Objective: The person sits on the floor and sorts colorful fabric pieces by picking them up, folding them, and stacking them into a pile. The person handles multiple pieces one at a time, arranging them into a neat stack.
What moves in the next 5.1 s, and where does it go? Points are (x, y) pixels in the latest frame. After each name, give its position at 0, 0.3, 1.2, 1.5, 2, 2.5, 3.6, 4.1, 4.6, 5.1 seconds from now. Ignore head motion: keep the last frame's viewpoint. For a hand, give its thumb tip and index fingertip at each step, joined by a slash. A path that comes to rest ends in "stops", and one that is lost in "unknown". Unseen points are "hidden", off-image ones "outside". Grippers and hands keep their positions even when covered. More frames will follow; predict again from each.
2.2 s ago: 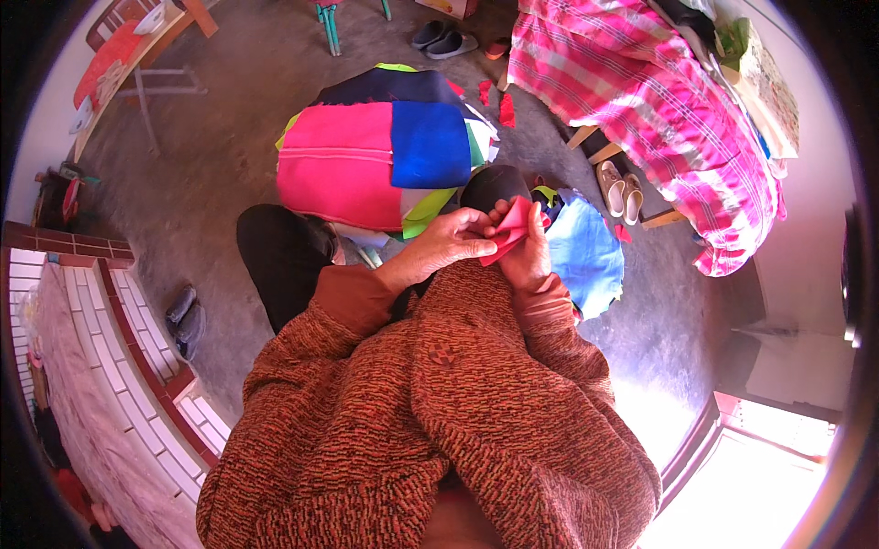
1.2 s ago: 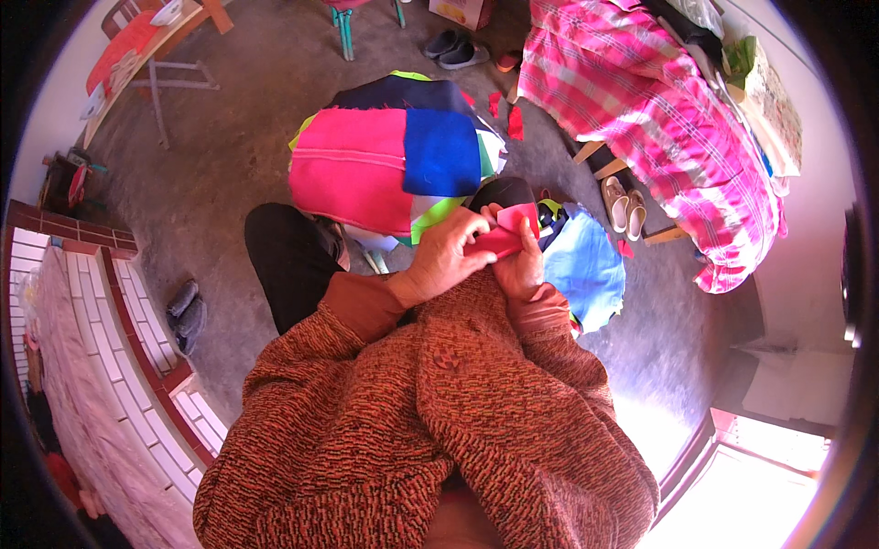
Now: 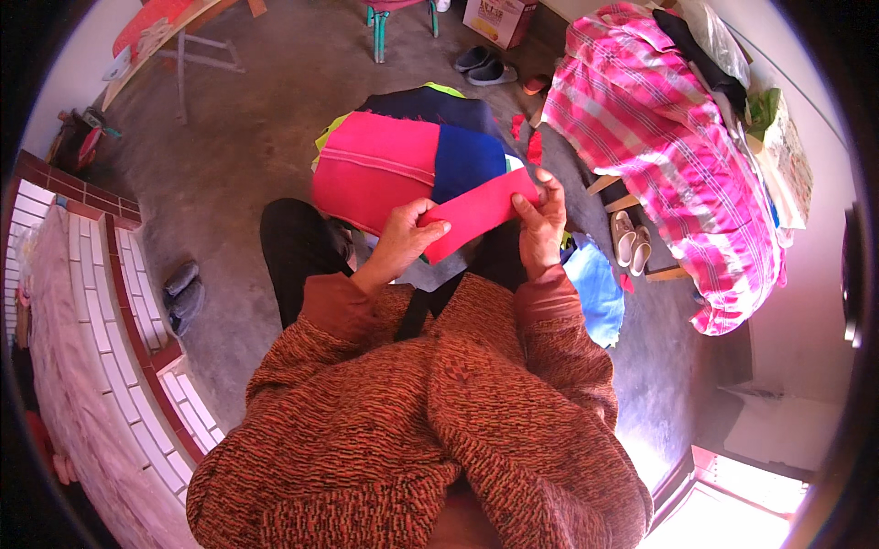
red rectangular fabric piece: (478, 213) (461, 205) stops
large light blue fabric piece: (596, 291) (596, 291) (596, 291) (596, 291) (596, 291) (592, 288) (605, 237) (568, 235) (584, 190) outside
left hand: (448, 226)/(444, 224) (427, 222)/(416, 198) (469, 202)/(481, 165) (470, 203)/(479, 166) (466, 207)/(466, 173) (462, 214)/(458, 180) (474, 204)/(480, 167) (545, 259)/(552, 224) (526, 157)/(530, 145) outside
right hand: (516, 197)/(539, 172) (494, 186)/(515, 161) (533, 325)/(532, 323) (527, 322)/(525, 321) (537, 294)/(546, 300) (545, 293)/(549, 296) (645, 259)/(643, 245) (594, 248)/(582, 231) (678, 203)/(665, 191) (616, 17)/(618, 8)

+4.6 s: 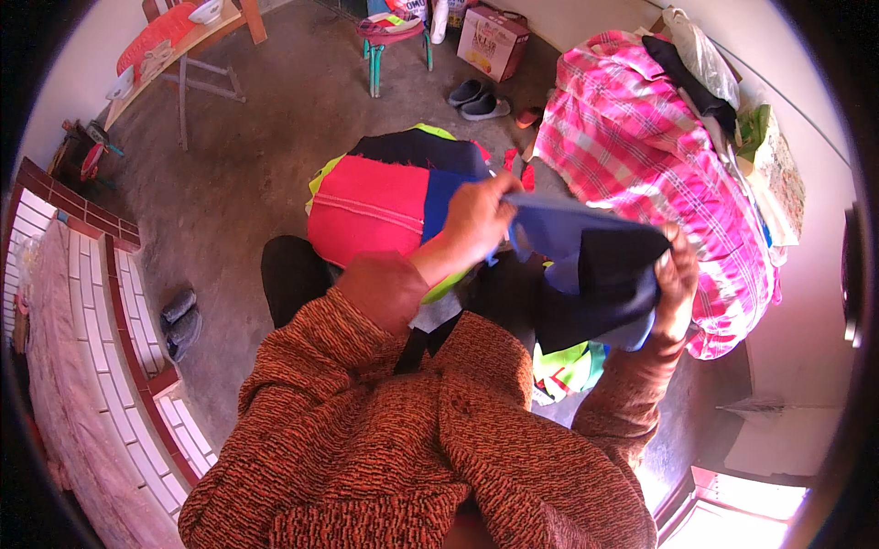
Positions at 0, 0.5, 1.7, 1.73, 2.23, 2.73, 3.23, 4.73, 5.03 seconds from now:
large light blue fabric piece: (566, 236) (464, 45) (396, 196) (397, 195) (409, 192) (402, 188) stops
left hand: (511, 201)/(515, 190) (384, 27)/(385, 11) (306, 265)/(310, 255) (306, 263)/(310, 254) (421, 216)/(420, 184) (418, 215)/(415, 184) (421, 213)/(417, 184) (410, 214)/(391, 182) (412, 214)/(393, 183)
right hand: (658, 247)/(647, 234) (598, 56)/(600, 46) (426, 264)/(427, 250) (426, 264)/(427, 250) (430, 276)/(430, 264) (555, 302)/(554, 300) (534, 368)/(537, 368) (542, 324)/(564, 326) (556, 331)/(562, 331)

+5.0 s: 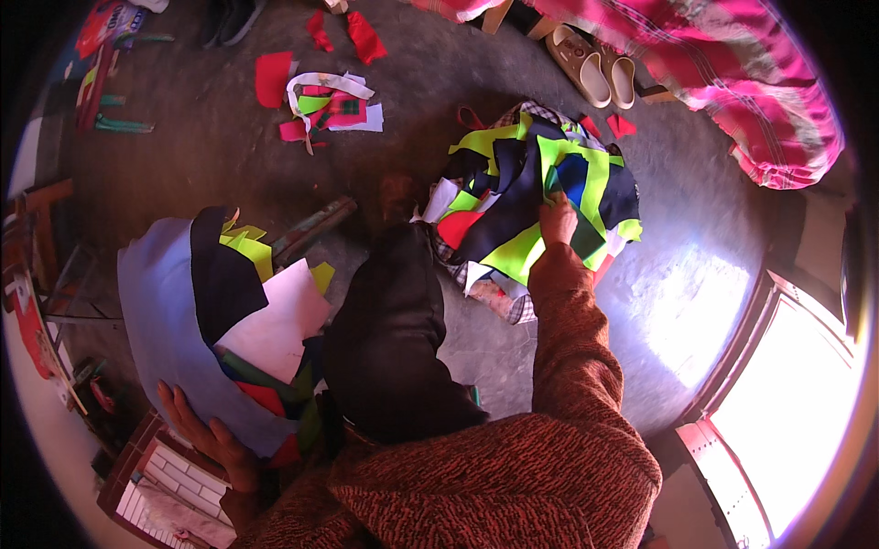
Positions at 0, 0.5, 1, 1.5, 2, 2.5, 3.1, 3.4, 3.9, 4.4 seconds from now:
wide navy fabric piece with seam: (508, 206) (508, 206) (501, 207) (552, 200) (628, 235) (718, 331) (290, 390) (292, 390) (297, 414) (317, 406)
long green fabric strip: (578, 226) (560, 231) (561, 228) hidden hidden hidden outside outside outside outside
neon lime fabric piece: hidden hidden hidden hidden (572, 232) (606, 330) (346, 390) (345, 398) (343, 433) (381, 427)
small royal blue fabric piece: (573, 177) (555, 167) (555, 169) hidden hidden hidden hidden hidden hidden hidden
left hand: (210, 420)/(174, 387) (212, 419)/(176, 387) (213, 420)/(176, 387) (215, 414)/(178, 384) (213, 404)/(179, 379) (217, 386)/(183, 369) (298, 441)/(283, 431) (314, 418)/(338, 391) (317, 425)/(321, 398) (327, 434)/(325, 400)
right hand: (542, 204)/(550, 198) (506, 180)/(541, 187) (525, 182)/(539, 189) (568, 200)/(560, 213) (660, 268)/(646, 246) (754, 362)/(746, 317) (379, 425)/(373, 423) (378, 430)/(376, 427) (367, 462)/(364, 440) (385, 439)/(377, 412)

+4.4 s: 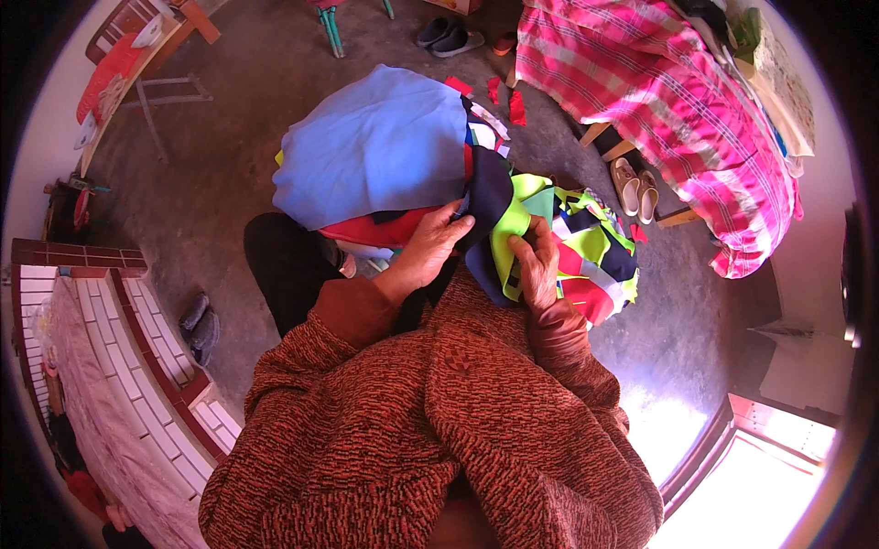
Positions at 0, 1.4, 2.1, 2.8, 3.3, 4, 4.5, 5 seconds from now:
wide navy fabric piece with seam: (486, 192) (484, 190) (387, 167) (380, 175) (403, 181) stops
long green fabric strip: (540, 205) hidden (532, 208) (534, 205) (528, 202) (538, 221) (531, 229) (535, 228)
neon lime fabric piece: (511, 231) hidden hidden hidden hidden (531, 245) (500, 245) (498, 251)
plain dark navy fabric piece: (483, 272) (568, 266) (554, 260) (554, 258) (551, 253) (504, 222) (489, 220) (474, 221)
left hand: (473, 217)/(482, 202) (441, 187)/(445, 165) (320, 197)/(324, 176) (313, 213)/(291, 196) (367, 219)/(365, 196) (512, 252)/(493, 222) (501, 253)/(472, 207) (461, 226)/(461, 197)
right hand: (513, 236)/(513, 220) (582, 262)/(570, 240) (566, 259)/(554, 236) (570, 252)/(554, 228) (564, 247)/(552, 235) (505, 254)/(505, 242) (472, 271)/(481, 258) (492, 259)/(489, 241)

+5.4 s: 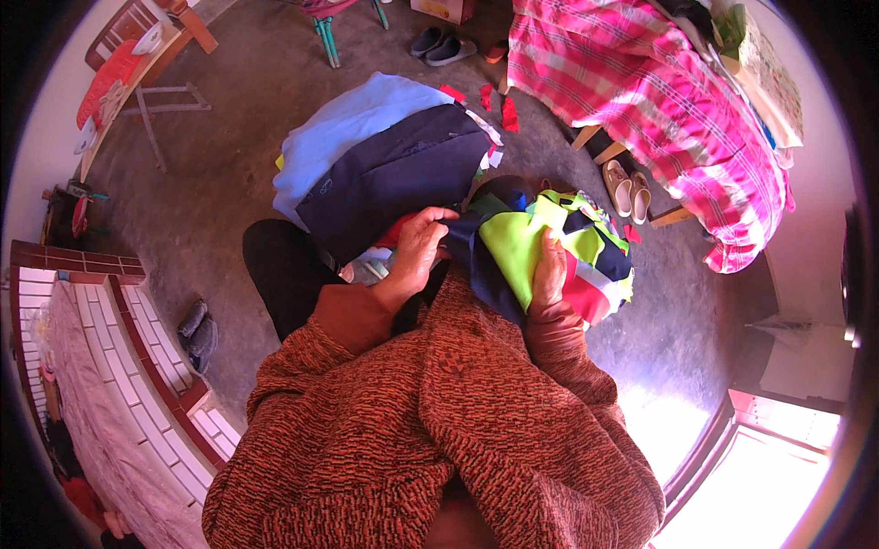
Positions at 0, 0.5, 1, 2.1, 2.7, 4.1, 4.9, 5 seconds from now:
long green fabric strip: (494, 207) (499, 208) (508, 214) (463, 194) (420, 177) (372, 66) (337, 121) (337, 123)
neon lime fabric piece: (515, 247) (517, 252) (516, 255) (482, 262) stops
plain dark navy fabric piece: (478, 264) (479, 282) (474, 282) (456, 283) stops
left hand: (446, 228)/(457, 215) (472, 232)/(469, 218) (495, 221)/(515, 207) (394, 134)/(389, 122) (317, 148)/(311, 141) (302, 45)/(317, 37) (268, 153)/(266, 147) (271, 163)/(268, 156)
right hand: (550, 228)/(529, 221) (555, 233)/(535, 224) (543, 241)/(531, 230) (482, 270)/(484, 252) (492, 256)/(495, 242) stops

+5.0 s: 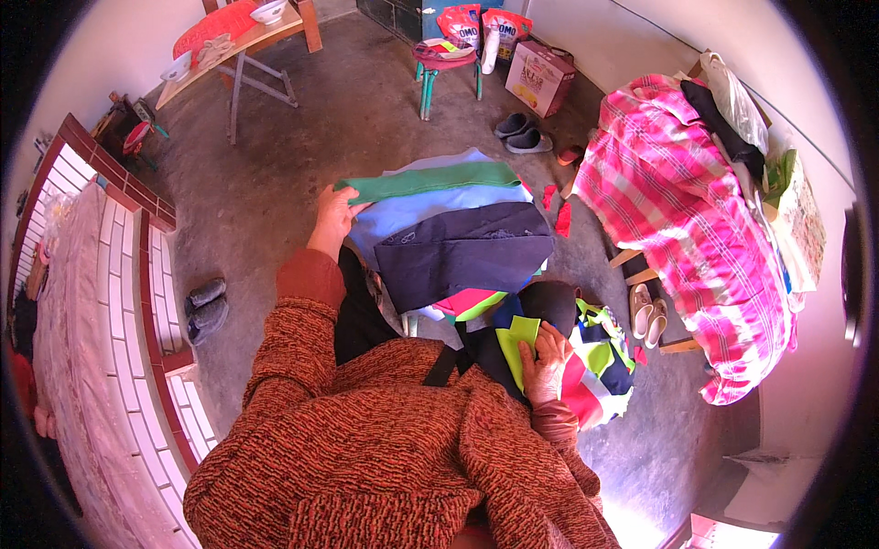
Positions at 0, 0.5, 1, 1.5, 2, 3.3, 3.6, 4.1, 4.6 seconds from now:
neon lime fabric piece: (518, 343) (519, 340) (531, 346) (526, 368) (507, 370) (487, 185) (431, 210) (421, 219) (415, 217)
small royal blue fabric piece: (505, 312) (505, 312) (505, 312) (505, 312) (523, 338) (529, 326) stops
left hand: (355, 189)/(354, 182) (362, 202)/(355, 192) (524, 344)/(536, 315) (509, 351)/(523, 332) (487, 361)/(486, 351) (469, 166)/(469, 149) (396, 226)/(402, 214) (382, 245)/(393, 228) (367, 241)/(383, 225)
right hand: (524, 345)/(531, 335) (527, 344)/(532, 330) (541, 342)/(538, 333) (606, 348)/(584, 337) (525, 356)/(554, 332) (547, 362)/(546, 343) stops

